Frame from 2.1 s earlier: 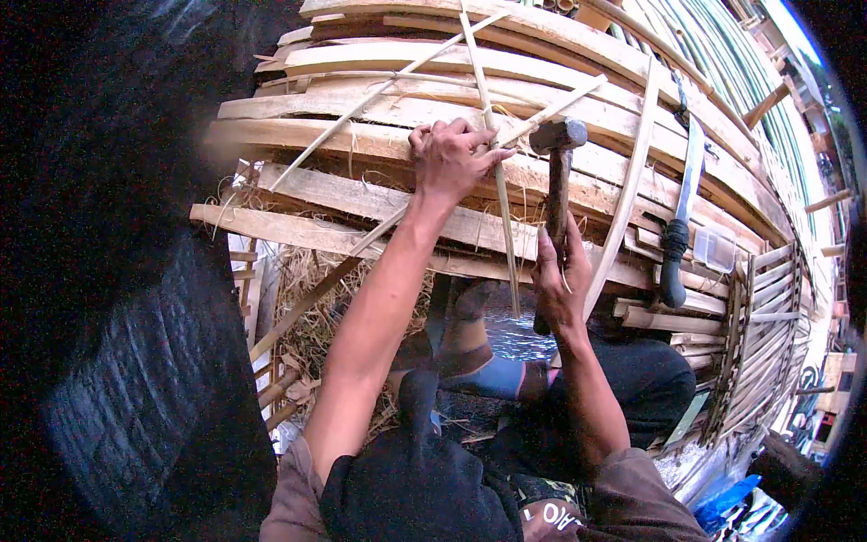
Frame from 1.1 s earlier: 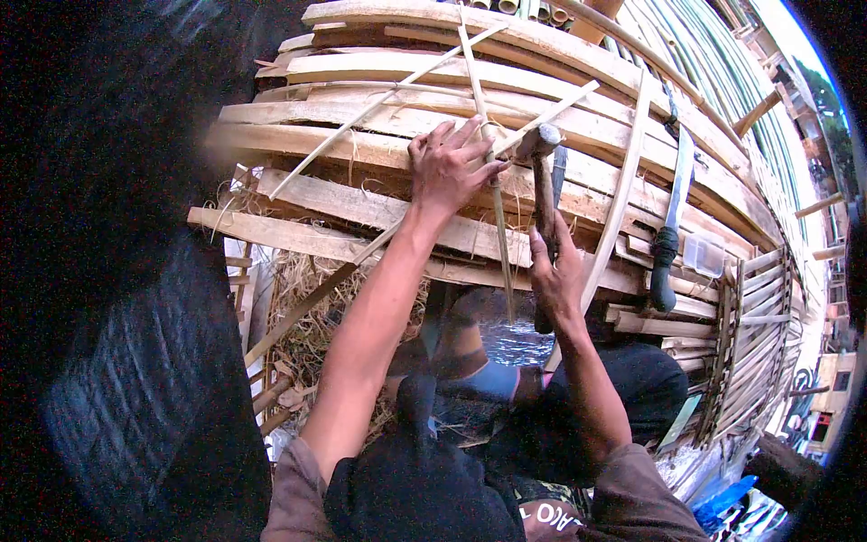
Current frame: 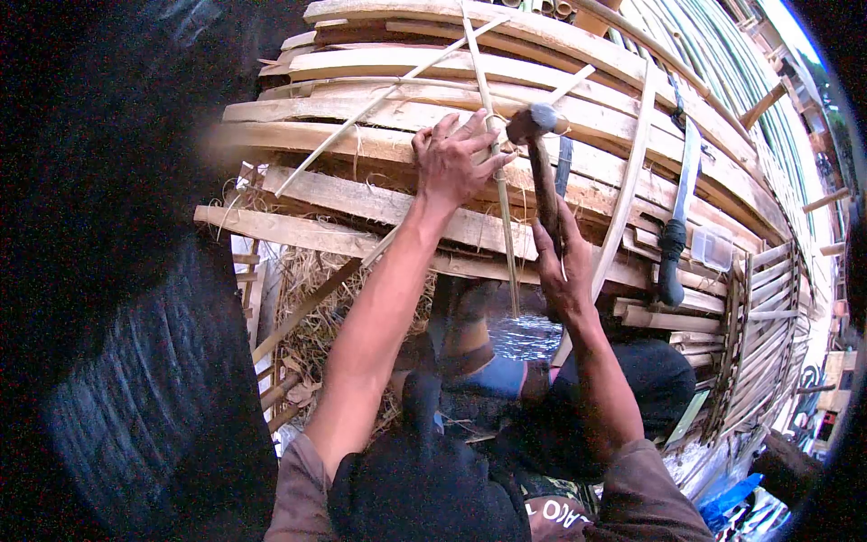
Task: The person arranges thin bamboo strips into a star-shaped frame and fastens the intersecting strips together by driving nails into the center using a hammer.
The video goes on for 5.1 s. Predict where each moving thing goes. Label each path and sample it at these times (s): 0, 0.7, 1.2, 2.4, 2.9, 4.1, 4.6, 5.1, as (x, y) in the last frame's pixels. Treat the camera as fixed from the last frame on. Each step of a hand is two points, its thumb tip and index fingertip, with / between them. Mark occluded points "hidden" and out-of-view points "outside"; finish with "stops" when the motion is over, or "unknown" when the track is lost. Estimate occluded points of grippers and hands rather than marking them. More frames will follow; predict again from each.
hammer with wooden handle: (543, 183) (533, 175) (528, 184) (518, 191) (538, 189) (575, 251) stops
crossed pair of bamboo strips: (494, 142) (496, 145) (496, 145) (494, 147) (493, 145) (499, 155) (516, 127) (529, 120)
left hand: (510, 162)/(493, 136) (508, 163)/(493, 137) (508, 162)/(494, 134) (506, 167)/(493, 141) (508, 165)/(494, 134) (505, 175)/(482, 158) (523, 152)/(498, 124) (515, 134)/(505, 112)
right hand: (536, 227)/(554, 196) (524, 227)/(544, 190) (525, 233)/(543, 193) (520, 236)/(535, 197) (527, 240)/(540, 208) (557, 293)/(571, 270) stops

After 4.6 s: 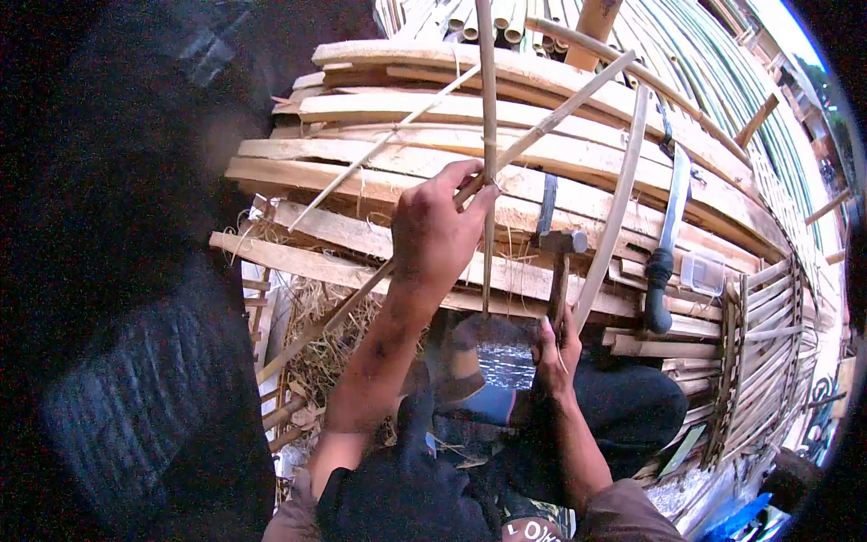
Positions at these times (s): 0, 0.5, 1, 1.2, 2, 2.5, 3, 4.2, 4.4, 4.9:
hammer with wooden handle: (559, 280) (559, 280) (558, 281) (558, 281) (563, 232) (562, 244) (562, 244) (563, 248) (572, 266) (544, 259)
crossed pair of bamboo strips: (489, 172) (476, 173) (500, 177) (484, 149) (365, 147) (356, 195) (333, 257) (472, 179) (479, 186) (481, 194)
left hand: (495, 195)/(474, 170) (466, 186)/(454, 169) (482, 188)/(479, 169) (485, 168)/(474, 126) (367, 151)/(367, 134) (351, 200)/(364, 165) (333, 264)/(345, 215) (477, 191)/(477, 152) (477, 204)/(481, 177) (479, 209)/(476, 180)
right hand: (543, 324)/(553, 303) (542, 321)/(556, 300) (543, 323)/(559, 303) (543, 322)/(558, 302) (566, 279)/(583, 238) (458, 267)/(481, 205) (440, 186)/(445, 178) (572, 293)/(581, 266) (571, 316)/(587, 287) (542, 303)/(555, 280)

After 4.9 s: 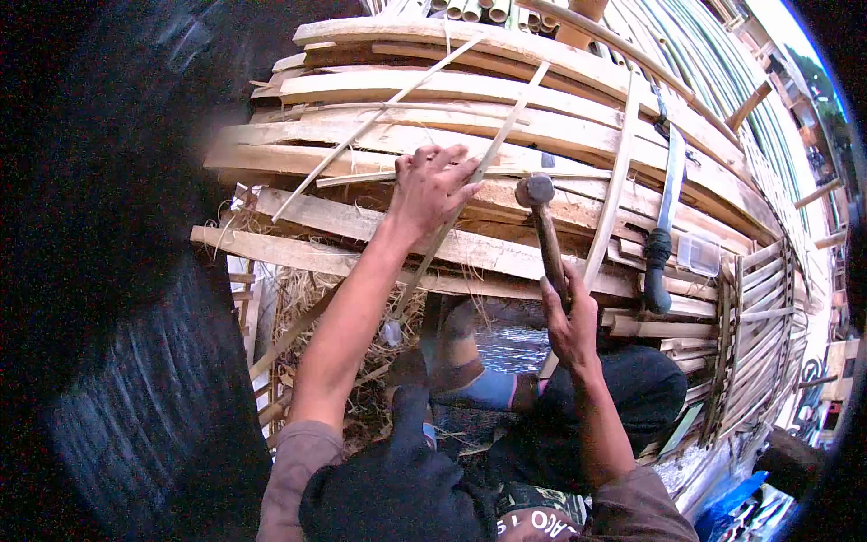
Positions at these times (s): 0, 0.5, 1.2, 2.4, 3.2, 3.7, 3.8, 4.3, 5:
hammer with wooden handle: (547, 240) (527, 211) (504, 197) (531, 206) (591, 280) (584, 291) (582, 294) (576, 301) (574, 305)
crossed pair of bamboo strips: (477, 173) (479, 172) (480, 173) (477, 172) (471, 187) (473, 204) (478, 213) (445, 204) (446, 200)
left hand: (475, 189)/(472, 159) (476, 198)/(486, 157) (467, 199)/(479, 147) (474, 200)/(484, 153) (471, 213)/(450, 188) (470, 220)/(467, 192) (470, 225)/(467, 199) (441, 221)/(432, 204) (435, 215)/(435, 187)
right hand: (545, 286)/(556, 261) (533, 254)/(542, 230) (526, 235)/(532, 205) (542, 253)/(549, 223) (586, 318)/(581, 307) (580, 329)/(575, 322) (579, 331)/(575, 325) (574, 335)/(568, 330) (570, 338)/(565, 333)

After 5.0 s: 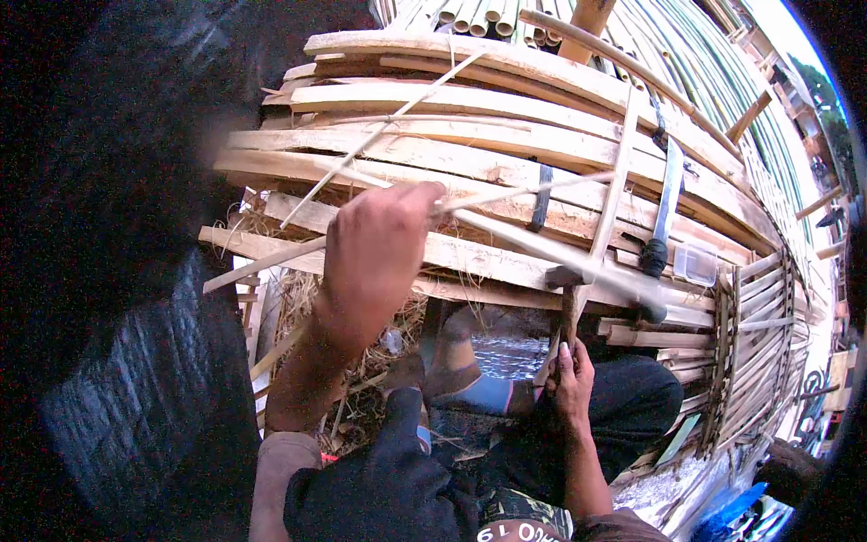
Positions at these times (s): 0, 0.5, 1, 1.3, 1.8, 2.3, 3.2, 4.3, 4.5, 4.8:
hammer with wooden handle: (569, 312) (562, 313) (566, 312) (568, 310) (563, 313) (592, 302) (634, 231) stops
crossed pair of bamboo strips: (444, 207) (404, 109) (389, 76) (472, 116) (527, 149) (532, 161) (537, 190) (593, 234) (613, 225) (664, 191)
crossed pair of bamboo strips: (389, 119) (389, 119) (389, 119) (389, 119) (389, 119) (389, 119) (389, 119) (387, 84) (362, 63) (427, 69)
left hand: (434, 220)/(434, 194) (383, 126)/(392, 116) (374, 85)/(383, 76) (461, 126)/(467, 117) (515, 162)/(519, 145) (517, 178)/(516, 142) (525, 208)/(519, 182) (385, 98)/(375, 82) (368, 73)/(362, 59) (446, 73)/(446, 63)
right hand: (565, 344)/(560, 340) (561, 348)/(554, 343) (565, 344)/(554, 345) (556, 343)/(553, 344) (543, 352)/(555, 338) (572, 338)/(588, 319) (525, 240)/(539, 216) (587, 265)/(591, 246) (604, 261)/(606, 240) (651, 236)/(654, 200)

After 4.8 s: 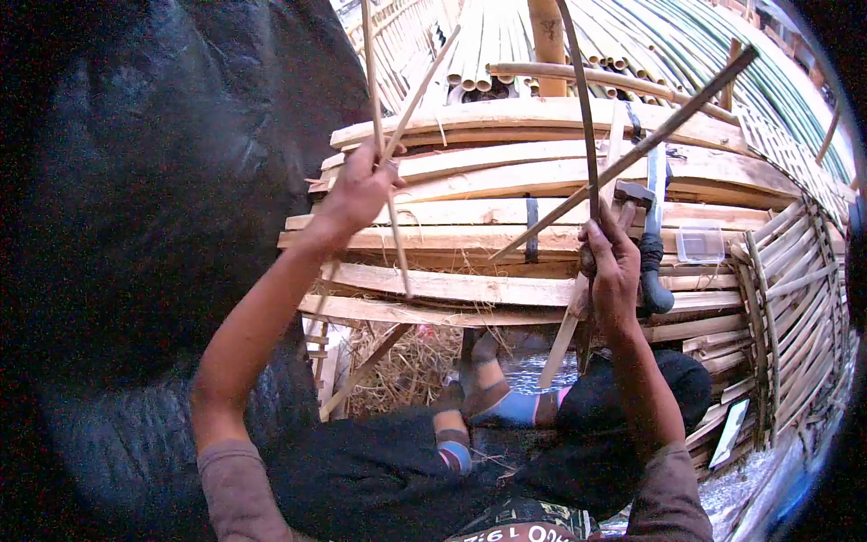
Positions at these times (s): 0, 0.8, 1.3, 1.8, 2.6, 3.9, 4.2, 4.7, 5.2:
crossed pair of bamboo strips: (593, 186) (540, 226) (537, 232) (544, 230) (543, 230) (514, 245) (508, 248) (499, 249) (497, 246)
crossed pair of bamboo strips: (383, 163) (488, 221) (524, 235) (532, 232) (538, 231) (511, 235) (504, 241) (491, 236) (491, 244)
left hand: (396, 161)/(399, 152) (496, 239)/(494, 196) (505, 223)/(523, 200) (516, 227)/(534, 202) (541, 247)/(523, 195) (519, 227)/(510, 222) (515, 235)/(515, 243) (500, 232)/(501, 238) (493, 238)/(500, 245)
right hand: (589, 228)/(592, 197) (528, 276)/(545, 228) (524, 285)/(544, 229) (526, 280)/(547, 226) (531, 278)/(557, 225) (522, 286)/(519, 247) (516, 293)/(517, 253) (494, 307)/(504, 278) (504, 294)/(511, 272)

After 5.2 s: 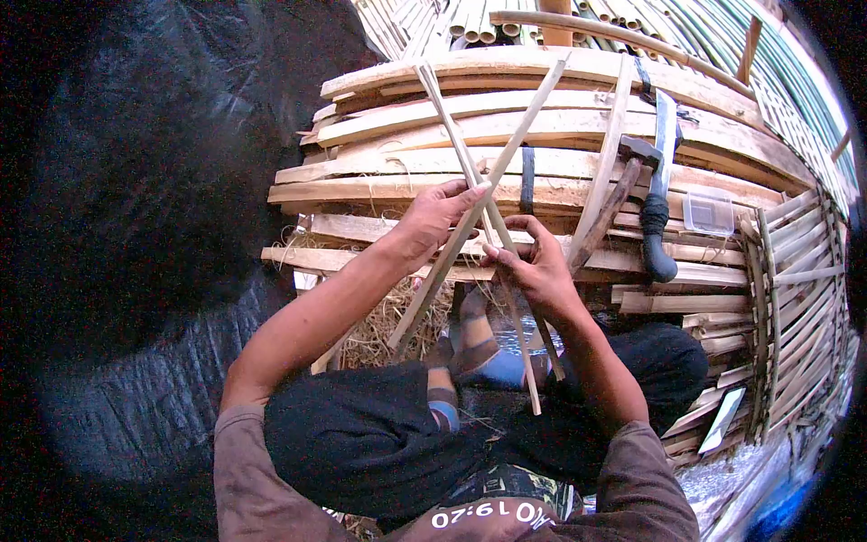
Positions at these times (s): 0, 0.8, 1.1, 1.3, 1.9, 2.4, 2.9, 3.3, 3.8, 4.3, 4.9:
crossed pair of bamboo strips: (485, 196) (489, 201) (487, 201) (472, 189) (448, 178) (450, 180) (437, 170) (438, 165) (464, 124) (501, 110) (488, 121)
crossed pair of bamboo strips: (478, 194) (484, 199) (481, 199) (468, 187) (444, 176) (447, 177) (432, 167) (432, 161) (414, 142) (436, 140) (407, 149)
left hand: (480, 187)/(488, 195) (493, 205)/(491, 197) (488, 204)/(472, 172) (475, 190)/(459, 166) (453, 177)/(440, 161) (453, 179)/(441, 166) (440, 168)/(429, 155) (426, 158)/(437, 157) (413, 159)/(410, 139) (441, 156)/(429, 132) (403, 132)/(408, 137)
right hand: (491, 249)/(500, 225) (494, 245)/(501, 231) (491, 248)/(499, 232) (486, 256)/(493, 229) (487, 268)/(495, 225) (488, 263)/(495, 226) (491, 259)/(501, 234) (498, 252)/(507, 246) (511, 235)/(518, 216) (520, 225)/(523, 208) (525, 217)/(513, 212)

